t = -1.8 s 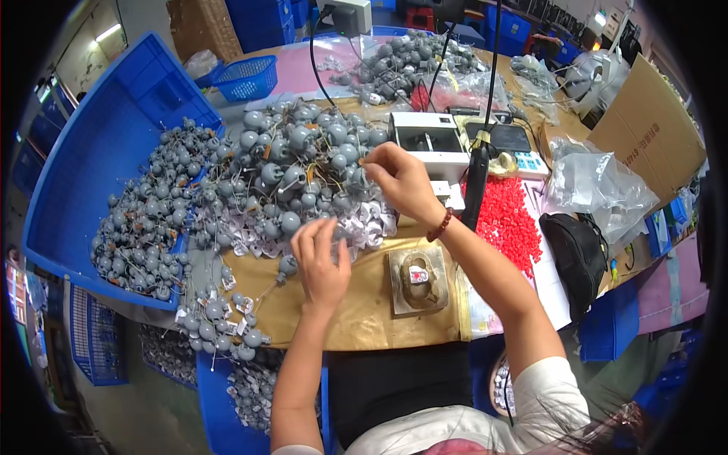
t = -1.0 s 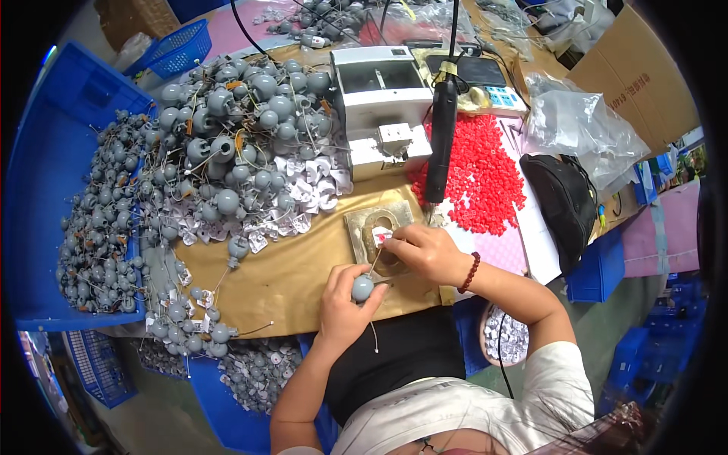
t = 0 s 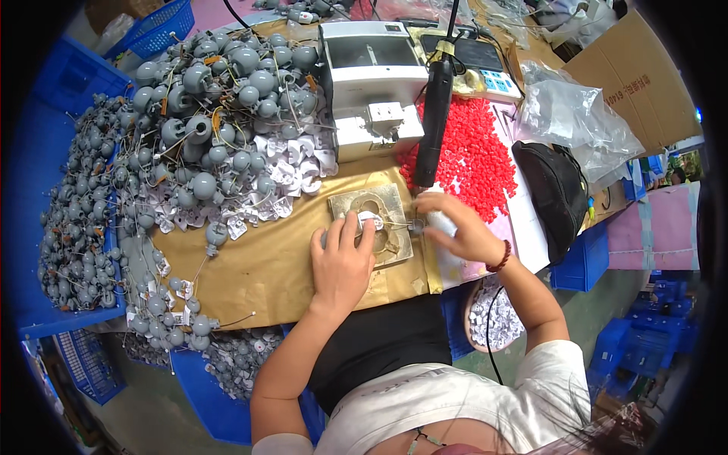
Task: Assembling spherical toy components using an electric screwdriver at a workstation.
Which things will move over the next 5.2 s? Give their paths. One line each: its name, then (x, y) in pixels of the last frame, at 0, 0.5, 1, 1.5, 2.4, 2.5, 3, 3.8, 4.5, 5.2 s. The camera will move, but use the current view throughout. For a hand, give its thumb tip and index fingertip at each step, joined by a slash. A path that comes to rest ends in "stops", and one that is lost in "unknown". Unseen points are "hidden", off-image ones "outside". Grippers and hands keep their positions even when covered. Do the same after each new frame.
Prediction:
black electric screwdriver: (435, 123) (435, 123) (435, 123) (435, 123) (406, 51) (405, 63) (441, 118) (453, 188) (432, 120) (432, 120)
grey ball toy part with cord: (416, 226) (403, 198) (373, 209) (370, 209) (374, 208) (371, 210) (371, 210) (373, 209) (378, 214) (372, 211)
left hand: (361, 251)/(370, 223) (359, 249)/(368, 224) (360, 246)/(364, 230) (366, 230)/(364, 209) (369, 230)/(366, 209) (368, 231)/(364, 209) (369, 229)/(363, 214) (369, 228)/(367, 208) stops
right hand: (428, 230)/(419, 209) (401, 211)/(404, 184) (378, 219)/(373, 193) (425, 150)/(444, 118) (367, 64)/(385, 45) (365, 93)/(380, 71) (366, 181)/(378, 159) (379, 212)/(395, 165) (442, 144)/(455, 115) (372, 170)/(366, 177)

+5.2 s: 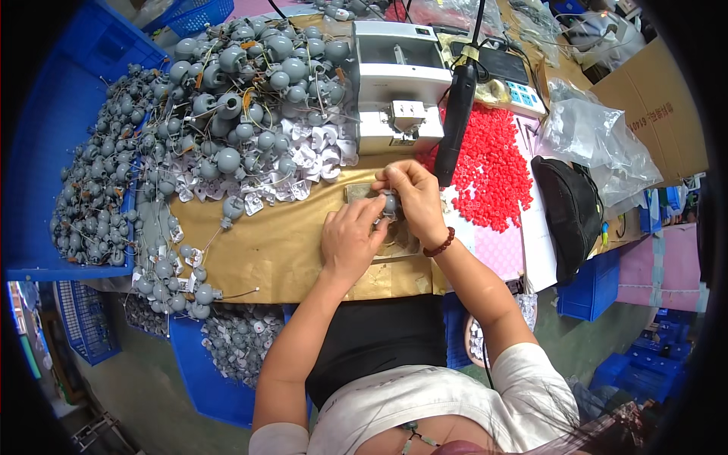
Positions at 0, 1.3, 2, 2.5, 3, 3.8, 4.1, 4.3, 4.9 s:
grey ball toy part with cord: (233, 207) (233, 207) (233, 207) (233, 207) (233, 207) (284, 203) (313, 201) (354, 273) (361, 269)
small white plastic piece: hidden hidden (265, 213) (307, 258) (367, 235) (380, 213) stops
left hand: (384, 223)/(383, 201) (258, 229)/(250, 215) (271, 226)/(260, 215) (301, 276)/(302, 261) (362, 251)/(363, 239) (251, 211)/(246, 205) (324, 231)/(319, 226) (357, 255)/(354, 251) (375, 267)/(370, 249)
right hand: (392, 165)/(386, 172) (489, 169)/(487, 165) (492, 167)/(490, 162) (448, 212)/(438, 205) (425, 229)/(429, 221) (391, 227)/(385, 211) (366, 234)/(353, 185) (380, 239)/(362, 223) (396, 231)/(387, 221)

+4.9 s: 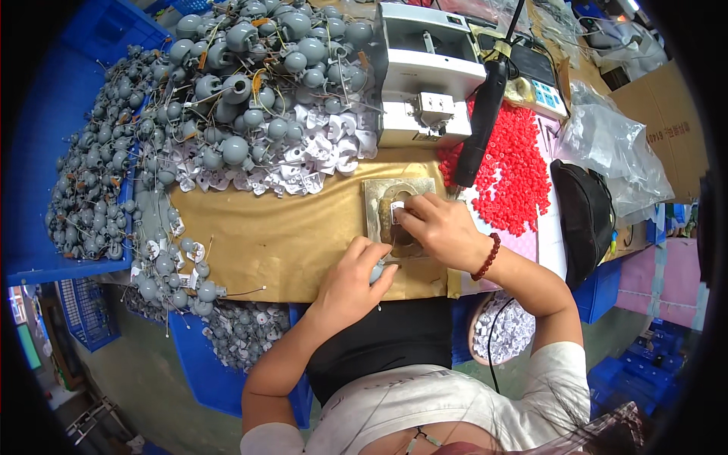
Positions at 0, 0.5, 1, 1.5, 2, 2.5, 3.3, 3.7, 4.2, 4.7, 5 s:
black electric screwdriver: (481, 123) (481, 123) (481, 123) (481, 123) (481, 123) (505, 119) (491, 93) (503, 126) (493, 187) (514, 129) (484, 127)
grey ball toy part with cord: (377, 272) (425, 245) (469, 218) (412, 205) (409, 200) (408, 201) (408, 203) (404, 200) (405, 199) (405, 199) (411, 206)
left hand: (391, 270)/(386, 251) (397, 249)/(405, 215) (394, 240)/(402, 216) (393, 239)/(398, 221) (401, 222)/(401, 200) (398, 220)/(401, 200) (398, 221)/(398, 200) (398, 221)/(398, 203) (398, 222)/(401, 203) (398, 218)/(395, 194) (400, 223)/(400, 202)
right hand: (414, 232)/(406, 220) (438, 232)/(423, 213) (452, 214)/(454, 196) (416, 217)/(408, 185) (414, 205)/(413, 171) (487, 119)/(513, 101) (423, 126)/(445, 97) (410, 177)/(428, 157) (405, 203)/(431, 149) (457, 147)/(478, 110) (482, 166)/(496, 141)

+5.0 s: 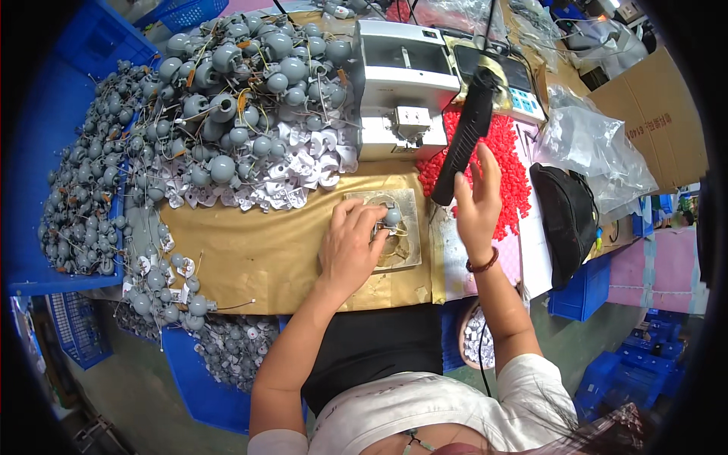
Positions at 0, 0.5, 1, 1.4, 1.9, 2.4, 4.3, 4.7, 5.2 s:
grey ball toy part with cord: (391, 216) (391, 217) (392, 216) (193, 261) hidden hidden hidden hidden hidden
grey ball toy part with cord: hidden hidden hidden hidden hidden hidden (352, 284) (353, 270) (348, 259)
small white plastic piece: (389, 229) (388, 229) (389, 228) (195, 274) hidden hidden hidden hidden hidden
left hand: (382, 234)/(381, 213) (383, 233)/(381, 214) (384, 232)/(383, 214) (197, 275)/(184, 251) (275, 225)/(271, 214) (371, 249)/(375, 236) (351, 278)/(362, 274) (368, 280)/(372, 270) (357, 271)/(365, 255)
right hand: (459, 174)/(471, 150) (394, 180)/(386, 184) (401, 166)/(388, 167) (481, 184)/(481, 174) (486, 181)/(485, 176) (490, 177)/(489, 171) (402, 289)/(386, 270) (400, 239)/(388, 230) (403, 251)/(394, 238)

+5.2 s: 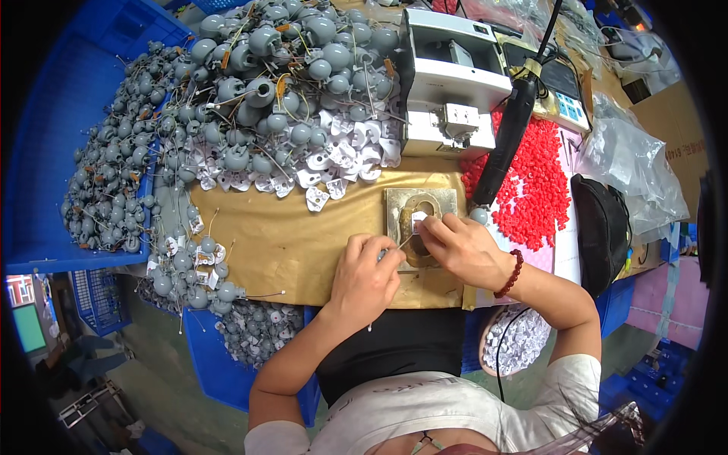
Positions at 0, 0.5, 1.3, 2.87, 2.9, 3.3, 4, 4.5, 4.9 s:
black electric screwdriver: (504, 142) (504, 142) (504, 142) (531, 57) (522, 58) (518, 88) (567, 54) (497, 83) (514, 132)
grey ball toy part with cord: (382, 257) (413, 240) (466, 208) (427, 209) stops
left hand: (390, 270)/(400, 255) (406, 251)/(420, 223) (404, 246)/(420, 226) (418, 231)/(421, 209) (419, 231)/(421, 210) (419, 231)/(421, 210) (420, 233)/(420, 211) (419, 231)/(421, 209) (421, 231)/(416, 215)
right hand: (438, 253)/(431, 239) (452, 247)/(433, 230) (467, 219)/(459, 193) (480, 61)/(501, 42) (471, 56)/(490, 47) (456, 111)/(472, 97) (497, 51)/(522, 24) (441, 115)/(456, 91) (429, 180)/(439, 165)

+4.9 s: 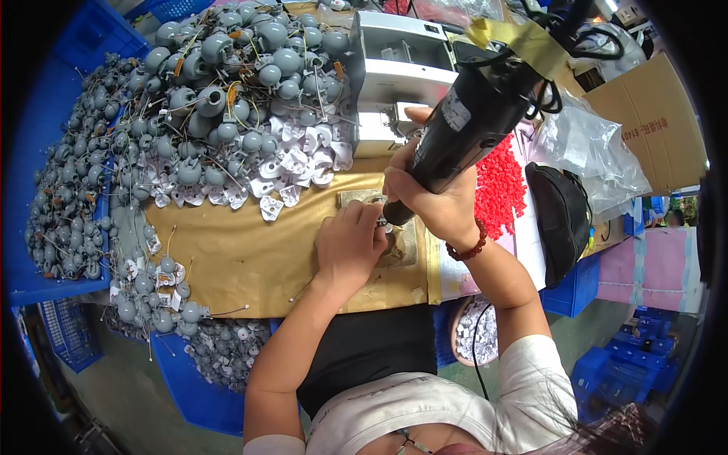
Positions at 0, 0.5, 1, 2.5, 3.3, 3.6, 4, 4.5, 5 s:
black electric screwdriver: (466, 125) (488, 190) (472, 189) (457, 132) stops
small white plastic piece: (384, 225) (382, 225) (382, 222) (371, 235) hidden hidden hidden hidden hidden
small white plastic piece: hidden hidden hidden hidden hidden (238, 231) (296, 258) (375, 222) (376, 224)
left hand: (378, 231)/(373, 216) (376, 233)/(378, 212) (376, 232)/(376, 211) (360, 243)/(351, 219) (170, 202)/(158, 199) (226, 252)/(224, 237) (302, 272)/(297, 262) (347, 230)/(341, 205) (145, 195)/(139, 180)
right hand: (384, 179)/(393, 162) (386, 217)/(408, 158) (387, 212)/(407, 163) (409, 177)/(396, 173) (479, 175)/(476, 170) (489, 172)/(485, 165) (471, 195)/(471, 189) (382, 232)/(387, 226) (386, 234)/(383, 218)

